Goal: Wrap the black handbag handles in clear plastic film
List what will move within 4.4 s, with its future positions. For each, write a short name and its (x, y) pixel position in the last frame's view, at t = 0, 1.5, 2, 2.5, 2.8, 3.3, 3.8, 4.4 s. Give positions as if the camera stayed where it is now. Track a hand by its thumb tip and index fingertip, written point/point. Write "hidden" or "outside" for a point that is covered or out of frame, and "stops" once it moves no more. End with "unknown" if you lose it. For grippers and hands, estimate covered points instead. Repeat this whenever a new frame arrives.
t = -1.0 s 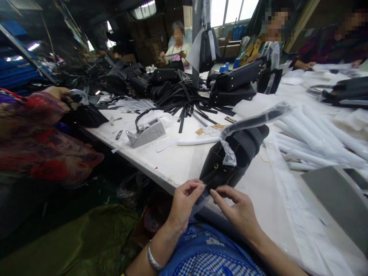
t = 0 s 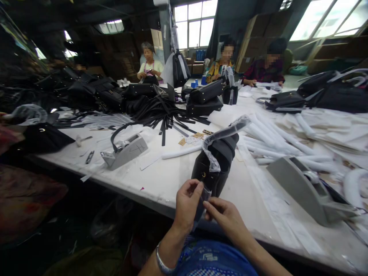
clear plastic film strip: (202, 202) (202, 197) (204, 189) (203, 195) (198, 206) (200, 192) (202, 193) (203, 194)
left hand: (202, 185)/(202, 186) (202, 187)/(203, 186) (203, 195)/(206, 189) (207, 212)/(210, 203) (193, 194)/(195, 197) (205, 196)/(199, 194) (209, 198)/(200, 194) (210, 198)/(200, 194)
right hand: (204, 202)/(206, 215) (208, 182)/(208, 196) (206, 182)/(209, 196) (205, 184)/(210, 201) (206, 184)/(208, 201) (269, 181)/(262, 179) (339, 190)/(332, 193) (364, 223)/(360, 224)

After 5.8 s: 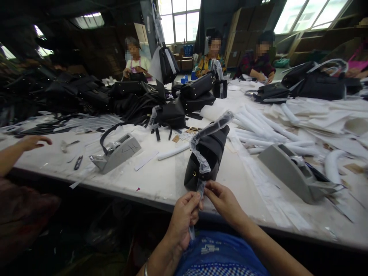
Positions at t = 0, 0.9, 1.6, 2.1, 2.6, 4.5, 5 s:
black handbag with wrapped handle: (207, 156) (207, 156) (206, 153) (206, 151) (204, 152) (217, 168) (222, 168)
left hand: (201, 193)/(202, 200) (202, 193)/(204, 206) (201, 193)/(204, 205) (201, 196)/(205, 203) (198, 194)/(202, 204) (188, 176)/(182, 163) (142, 147)/(140, 146)
right hand: (202, 189)/(201, 193) (211, 192)/(208, 199) (187, 177)/(186, 181) (192, 181)/(186, 180) (192, 187)/(194, 194) unknown

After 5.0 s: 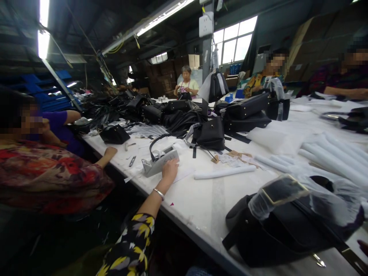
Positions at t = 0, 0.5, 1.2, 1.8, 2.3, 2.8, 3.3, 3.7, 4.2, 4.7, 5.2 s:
black handbag with wrapped handle: (290, 226) (290, 226) (290, 226) (291, 230) (289, 226) (294, 224) (288, 219) (283, 216) (283, 225) (290, 229) (295, 225)
clear plastic film strip: (181, 170) (180, 171) (180, 175) (188, 258) (190, 271) (216, 243) (224, 233) (228, 229) (235, 228) (224, 245) (237, 234)
left hand: (182, 161)/(180, 159) (181, 165)/(179, 163) (185, 168)/(182, 168) (196, 254)/(191, 234) (200, 264)/(197, 242) (227, 228)/(223, 217) (229, 211)/(227, 207) (227, 222)/(227, 219) (226, 243)/(236, 235) (217, 236)/(222, 234) (240, 243)/(229, 234)

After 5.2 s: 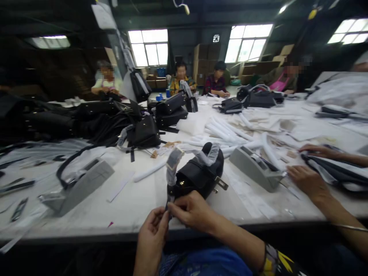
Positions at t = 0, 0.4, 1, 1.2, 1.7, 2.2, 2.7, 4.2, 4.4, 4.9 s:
black handbag with wrapped handle: (197, 176) (193, 184) (192, 186) (191, 186) (195, 184) (204, 175) (206, 176) (207, 173) (205, 174) (209, 162)
clear plastic film strip: (170, 205) (170, 205) (171, 205) (171, 206) (173, 209) (163, 230) (171, 225) (175, 220) (174, 223) (167, 226)
left hand: (171, 211)/(167, 211) (173, 212)/(163, 209) (175, 214)/(165, 211) (174, 213)/(165, 210) (174, 215)/(169, 212) (170, 219)/(169, 217) (168, 222)/(173, 232) (172, 224)/(177, 238) (171, 224)/(176, 241) (170, 224)/(176, 240)
right hand: (170, 208)/(180, 223) (273, 161)/(272, 160) (286, 160)/(285, 165) (292, 175)/(291, 179) (246, 208)/(244, 213) (168, 213)/(173, 224) (177, 221)/(175, 228) (167, 221)/(164, 221) (178, 227)/(178, 236) (161, 224)/(145, 226)

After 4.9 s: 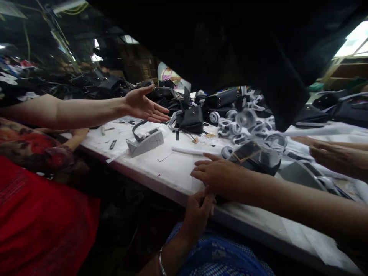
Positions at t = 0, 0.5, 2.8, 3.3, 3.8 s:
black handbag with wrapped handle: (250, 165) (248, 166) (292, 102) stops
black handbag with wrapped handle: (190, 120) (190, 120) (192, 119) (195, 116) (211, 116)
left hand: (213, 190)/(213, 206) (207, 185)/(210, 198) (184, 117)/(179, 115) (188, 100)/(187, 104) (238, 56)/(232, 66)
right hand: (207, 187)/(195, 182) (214, 187)/(211, 193) unknown

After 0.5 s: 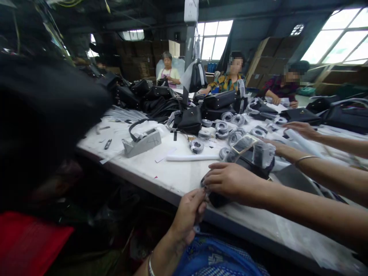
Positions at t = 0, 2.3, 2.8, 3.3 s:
black handbag with wrapped handle: (244, 167) (287, 106) stops
black handbag with wrapped handle: (189, 120) (194, 116) (199, 112) (230, 107)
left hand: (205, 188)/(208, 202) (181, 117)/(177, 115) (186, 100)/(185, 104) (238, 57)/(232, 67)

